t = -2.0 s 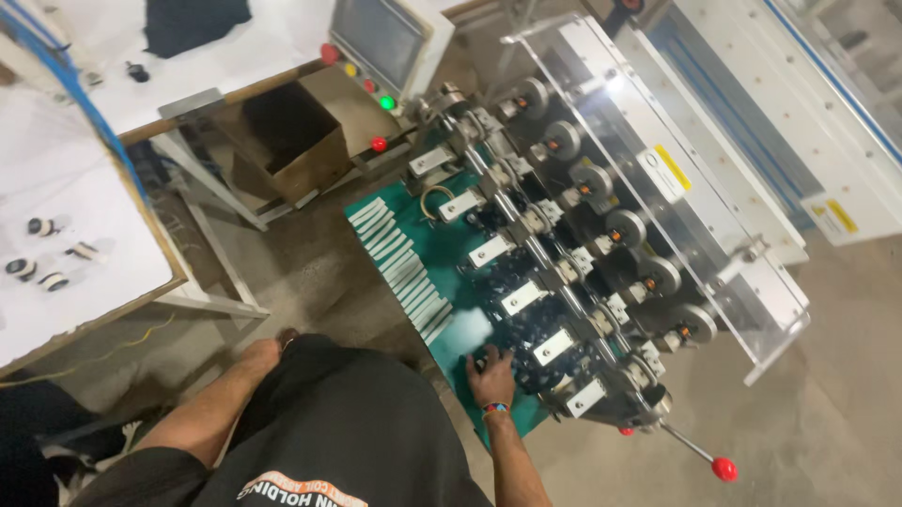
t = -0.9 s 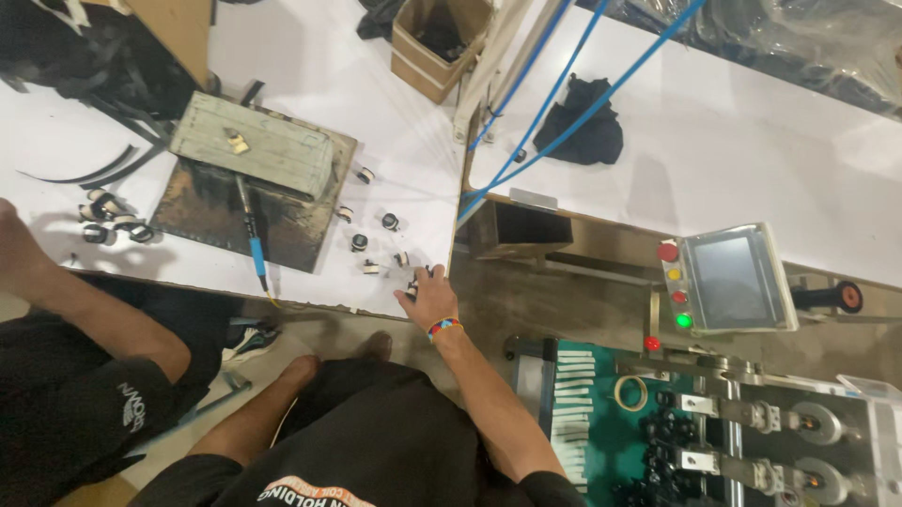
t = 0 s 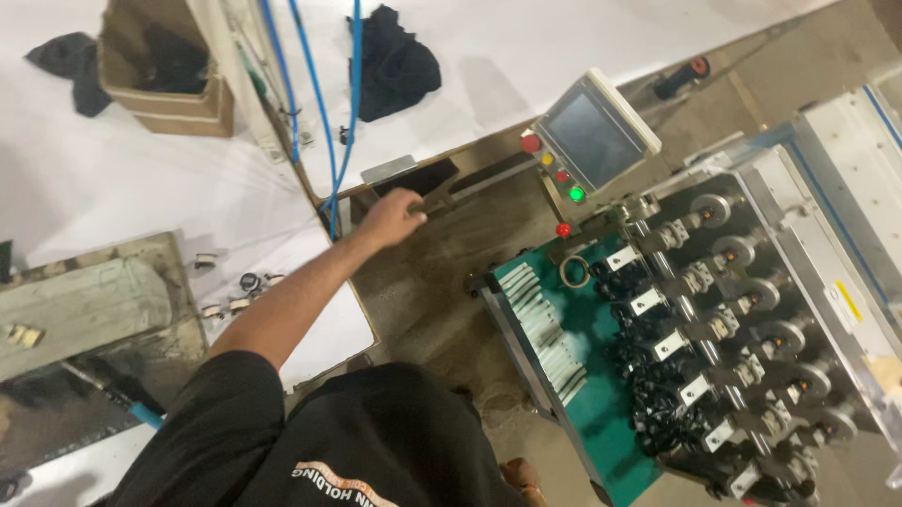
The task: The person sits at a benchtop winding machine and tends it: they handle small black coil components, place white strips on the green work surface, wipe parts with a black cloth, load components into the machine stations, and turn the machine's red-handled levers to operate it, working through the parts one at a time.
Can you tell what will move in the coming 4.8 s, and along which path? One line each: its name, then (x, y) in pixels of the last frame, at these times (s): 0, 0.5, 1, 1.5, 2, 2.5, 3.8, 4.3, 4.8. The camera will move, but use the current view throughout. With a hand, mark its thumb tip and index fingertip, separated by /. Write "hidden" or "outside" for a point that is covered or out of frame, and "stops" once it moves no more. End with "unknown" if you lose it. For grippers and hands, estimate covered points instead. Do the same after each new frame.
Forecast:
black cloth: (392, 68) (392, 68) (383, 113) (511, 366) (536, 381) (564, 393) (614, 432) (593, 434) (625, 398)
left hand: (425, 218)/(420, 206) (407, 142)/(386, 92) (423, 163)/(420, 153) (502, 420)/(502, 416) (579, 373)/(561, 337) (632, 390)/(622, 368) (683, 494)/(672, 473) (682, 455)/(665, 456) (709, 483)/(693, 453)
right hand: (495, 459)/(506, 460) (477, 488)/(478, 492) (484, 459)/(486, 457) (519, 349)/(513, 341) (532, 382)/(529, 371) (569, 411)/(565, 399) (609, 454)/(612, 440) (601, 457)/(609, 436) (626, 466)/(639, 440)

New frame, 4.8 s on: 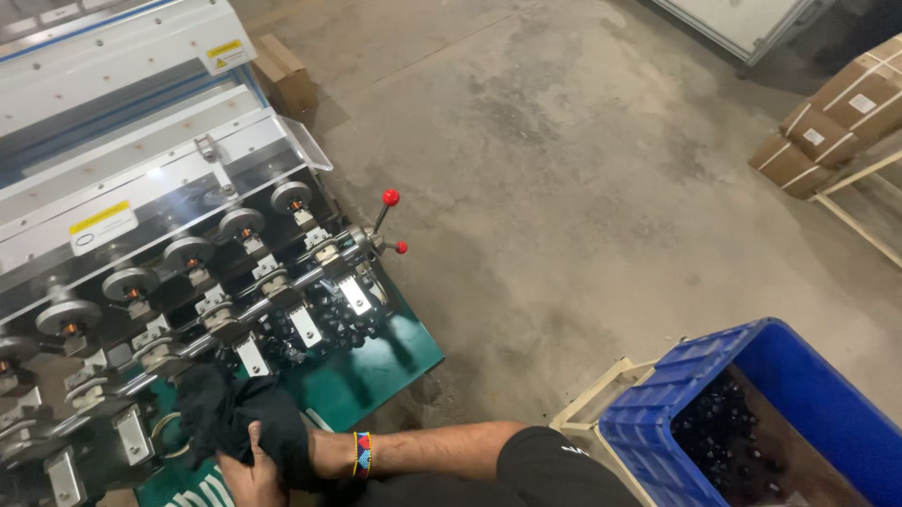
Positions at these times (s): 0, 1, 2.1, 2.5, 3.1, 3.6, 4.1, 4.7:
black cloth: (242, 418) (258, 428) (243, 409) (333, 406) (378, 374) (332, 387) (395, 358) (369, 374)
left hand: (258, 404)/(248, 397) (281, 441)/(253, 415) (258, 478)/(288, 419) (331, 446)/(337, 427) outside outside outside outside
right hand: (273, 470)/(244, 454) (277, 461)/(257, 440) (240, 476)/(236, 416) (327, 394)/(326, 394) (381, 362)/(382, 339) (305, 385)/(303, 365) (393, 347)/(391, 332) (355, 372)/(348, 352)

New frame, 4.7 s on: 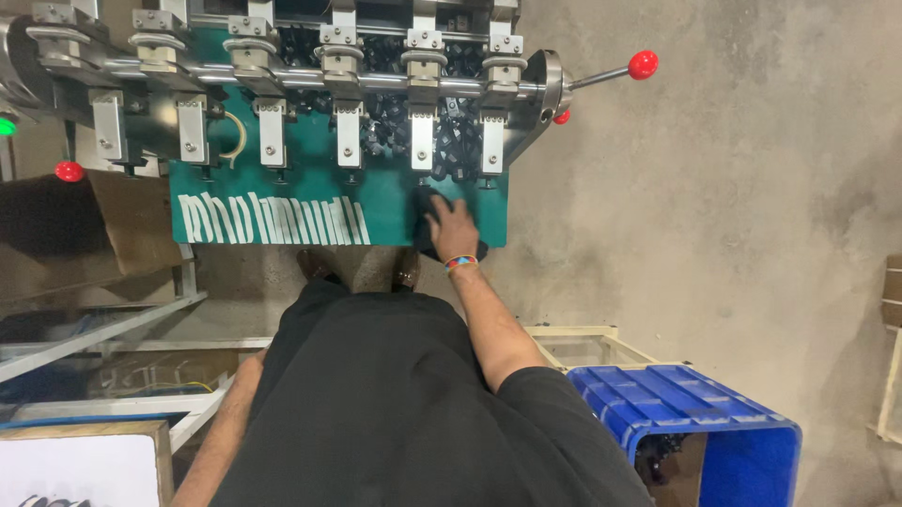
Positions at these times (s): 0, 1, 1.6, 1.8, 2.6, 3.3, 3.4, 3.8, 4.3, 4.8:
black cloth: (440, 225) (289, 247) outside outside outside hidden hidden hidden hidden hidden
roll of white tape: (228, 137) (228, 137) (228, 137) (228, 137) (260, 188) (414, 283) (417, 280) (411, 274) (397, 281) (400, 268)
white tape strip: hidden hidden hidden hidden hidden (409, 259) (416, 248) (411, 233) (406, 224) (406, 224)
left hand: (286, 351)/(282, 336) (286, 272)/(277, 228) outside outside (164, 245)/(158, 215) (408, 243)/(401, 232) (418, 223)/(415, 212) (411, 203)/(414, 193) (392, 252)/(387, 228) (400, 216)/(396, 203)
right hand: (425, 211)/(432, 187) (311, 251)/(303, 246) (310, 265)/(320, 246) (219, 201)/(222, 177) (187, 197)/(190, 184) (410, 265)/(401, 281) (422, 259)/(409, 273) (417, 241)/(405, 257) (381, 272)/(385, 272) (405, 241)/(392, 256)

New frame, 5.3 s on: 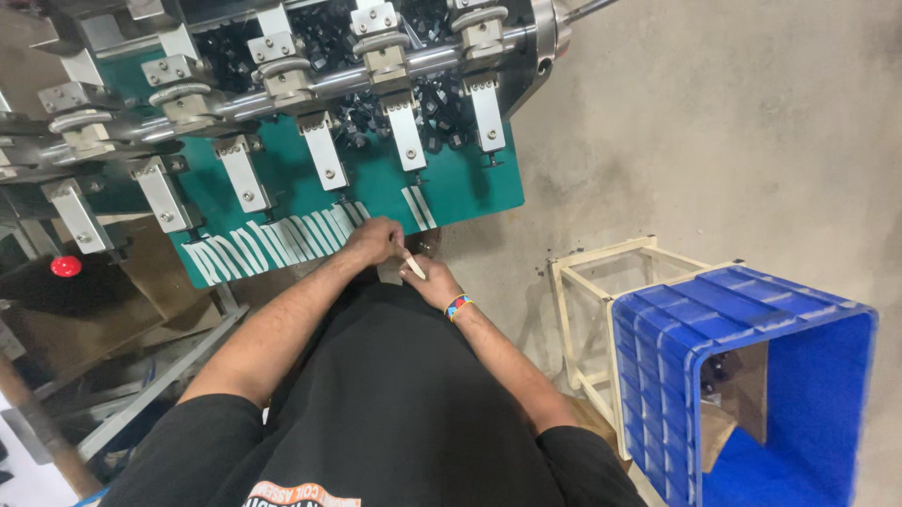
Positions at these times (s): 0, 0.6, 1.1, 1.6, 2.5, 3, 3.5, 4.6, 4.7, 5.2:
roll of white tape: (414, 265) (411, 251) (411, 259) (395, 268) (394, 272) (399, 263) (365, 240) (193, 145) stops
six-station rotating fixture bar: (275, 99) (275, 99) (275, 99) (275, 99) (275, 99) (275, 99) (275, 99) (275, 99) (261, 75) (246, 75)
short lever with red knob: (66, 266) (66, 266) (66, 266) (66, 266) (66, 266) (66, 266) (66, 266) (26, 236) (35, 228) (39, 218)
white tape strip: hidden hidden (400, 231) (388, 210) stops
left hand: (410, 255)/(399, 244) (402, 220)/(387, 193) (396, 209)/(385, 199) (389, 261)/(378, 245) (391, 270)/(380, 252) (373, 206)/(364, 194) (297, 304)/(281, 294) (3, 197)/(21, 207) (19, 185)/(44, 202) (37, 186)/(54, 195)
right hand: (395, 267)/(397, 260) (399, 237)/(402, 243) (410, 241)/(400, 259) (374, 276)/(384, 265) (371, 280)/(379, 271) (383, 238)/(380, 260) (339, 270)/(337, 260) outside outside outside

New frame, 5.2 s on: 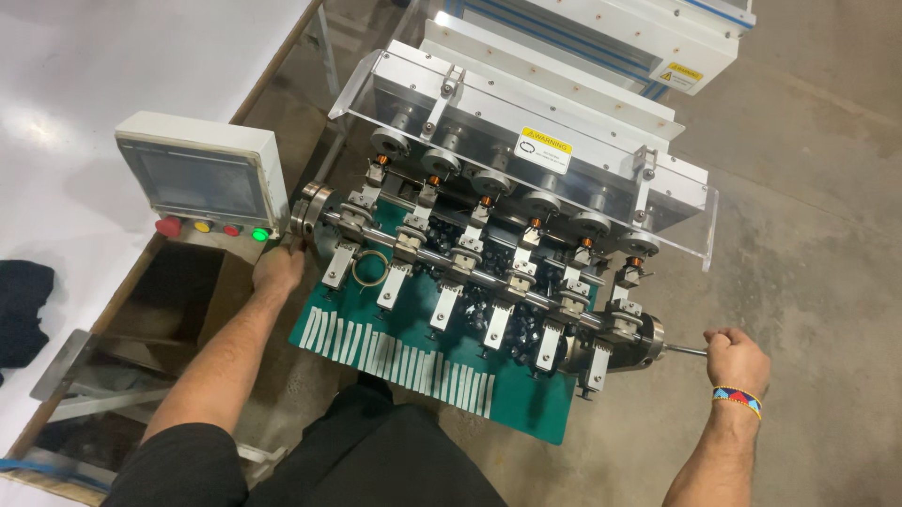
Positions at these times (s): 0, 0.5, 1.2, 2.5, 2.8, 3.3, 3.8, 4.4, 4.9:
black-handled scissors: hidden hidden hidden hidden hidden hidden hidden (532, 393) (513, 411)
short lever with red knob: (282, 255) (286, 262) (278, 279) stops
long lever with red knob: (726, 356) (711, 385) (636, 366) (651, 373) stops
left hand: (302, 241)/(294, 248) (301, 239)/(306, 261) (262, 265)/(301, 280) (349, 390)/(328, 402) (344, 406)/(325, 412) (336, 419)/(315, 431) (329, 420)/(317, 417) (344, 423)/(332, 420) (348, 434)/(337, 435)
right hand: (721, 339)/(713, 331) (712, 374)/(697, 368) (627, 355)/(632, 350) (566, 317)/(558, 325) (559, 323)/(562, 327) (554, 331)/(553, 334) (546, 333)/(554, 331) (525, 405)/(540, 394) (524, 425)/(527, 402)

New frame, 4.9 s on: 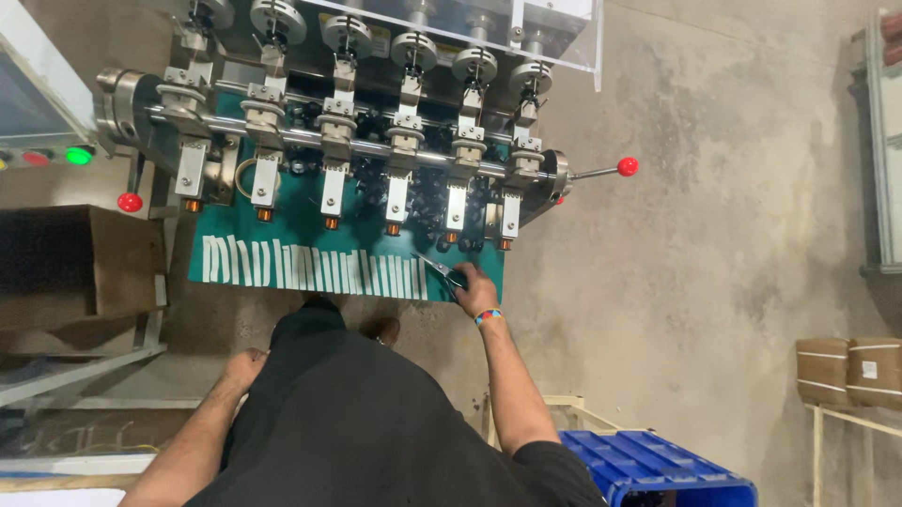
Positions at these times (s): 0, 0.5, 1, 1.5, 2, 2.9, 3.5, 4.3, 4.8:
black-handled scissors: (444, 276) (433, 281) (422, 287) (579, 191) (585, 150) (572, 133) (558, 136) (550, 171) (542, 140)
left hand: (282, 340)/(273, 346) (261, 314)/(256, 317) (261, 295)/(261, 295) (419, 209)/(421, 223) (546, 117)/(530, 117) (489, 93)/(472, 98) (474, 100)/(463, 98) (488, 90)/(480, 86) (457, 82)/(445, 89)
right hand: (457, 286)/(456, 264) (433, 239)/(427, 210) (425, 298)/(431, 280) (572, 213)/(583, 167) (588, 164)/(585, 136) (573, 156)/(571, 117) (563, 140)/(555, 117) (558, 180)/(547, 153) (543, 169)/(546, 122)

